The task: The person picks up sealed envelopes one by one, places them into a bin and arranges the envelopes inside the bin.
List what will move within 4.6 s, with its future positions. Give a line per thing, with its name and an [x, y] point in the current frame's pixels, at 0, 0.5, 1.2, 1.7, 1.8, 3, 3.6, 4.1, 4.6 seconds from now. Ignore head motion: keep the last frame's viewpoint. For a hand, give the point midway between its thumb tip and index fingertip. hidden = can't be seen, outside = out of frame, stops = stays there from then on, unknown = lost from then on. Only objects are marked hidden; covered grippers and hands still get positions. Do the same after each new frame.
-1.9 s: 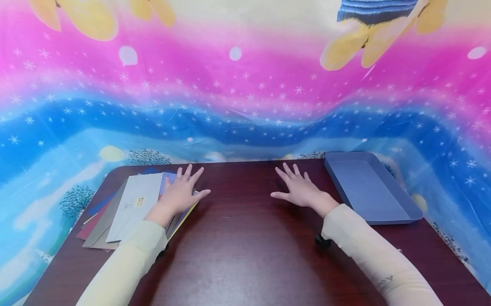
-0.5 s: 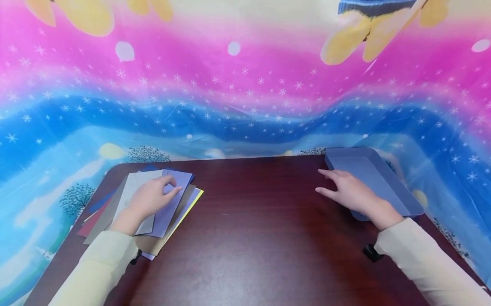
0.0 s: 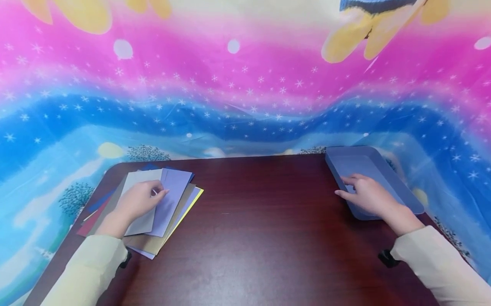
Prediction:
blue-gray plastic bin: [371, 180] [371, 180] [371, 180] [367, 181] [367, 181] [345, 183] [329, 183] [314, 184] [303, 185]
white envelope with gold seal: [138, 201] [138, 201] [138, 201] [138, 200] [138, 200] [142, 199] [144, 198] [147, 198] [153, 198]
left hand: [167, 195] [145, 196] [123, 205] unknown
right hand: [342, 185] [354, 200] [357, 212] [354, 211] [352, 212] [328, 214] [314, 218] [299, 219] [290, 221]

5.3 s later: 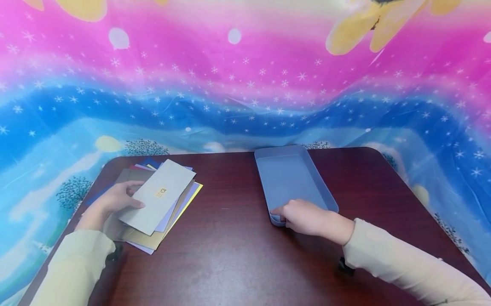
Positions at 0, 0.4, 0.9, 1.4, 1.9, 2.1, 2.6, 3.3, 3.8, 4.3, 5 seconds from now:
blue-gray plastic bin: [294, 184] [286, 184] [277, 185] [267, 186] [260, 188] stops
white envelope with gold seal: [158, 196] [160, 195] [164, 195] [168, 196] [170, 197] [171, 195] [178, 189] [196, 186] [212, 186] [228, 183] [252, 181]
left hand: [143, 194] [146, 191] [149, 190] [153, 191] [156, 191] [157, 190] [163, 184] [181, 182] [197, 183] [214, 182] [236, 179]
right hand: [281, 218] [272, 221] [263, 222] [249, 222] [239, 223] [239, 223] [259, 193] [290, 178] stops

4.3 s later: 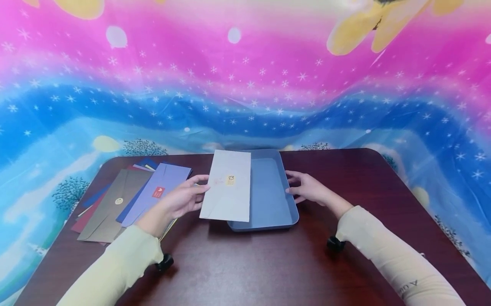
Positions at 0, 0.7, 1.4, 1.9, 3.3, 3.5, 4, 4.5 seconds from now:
white envelope with gold seal: [227, 184] [251, 182] [259, 186] [262, 191] stops
left hand: [213, 183] [235, 180] [247, 182] [246, 184] [223, 165] [210, 163] [177, 163] [158, 173]

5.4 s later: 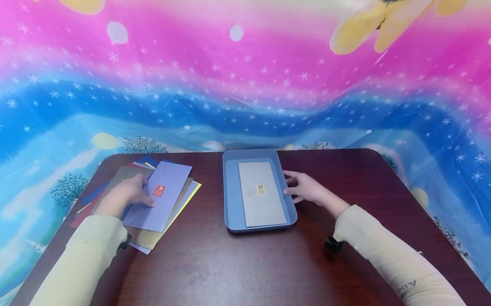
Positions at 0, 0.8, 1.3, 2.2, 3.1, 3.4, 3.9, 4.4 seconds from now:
lavender envelope with red seal: [157, 195] [154, 194] [156, 193] [165, 184] [185, 177] [198, 177] [215, 179] [231, 179]
left hand: [149, 195] [148, 196] [149, 195] [152, 182] [173, 183] [184, 184] [201, 185] [217, 183]
right hand: [286, 181] [288, 187] [290, 193] stops

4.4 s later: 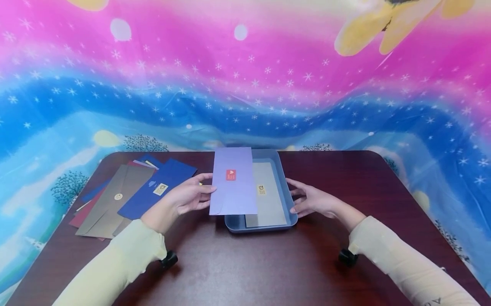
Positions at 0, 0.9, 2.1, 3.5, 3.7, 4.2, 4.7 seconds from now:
lavender envelope with red seal: [233, 179] [252, 184] [257, 191] [260, 195] stops
left hand: [218, 183] [237, 185] [241, 188] [199, 157] [191, 160] [164, 173] [149, 192]

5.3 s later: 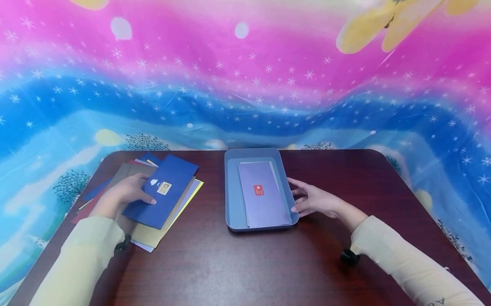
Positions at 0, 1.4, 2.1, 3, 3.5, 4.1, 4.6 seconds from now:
dark blue envelope with gold seal: [162, 190] [175, 181] [186, 175] [212, 177] [230, 179] [246, 190] [249, 184]
left hand: [151, 190] [157, 176] [167, 172] [193, 173] [210, 176] [228, 186] [231, 180]

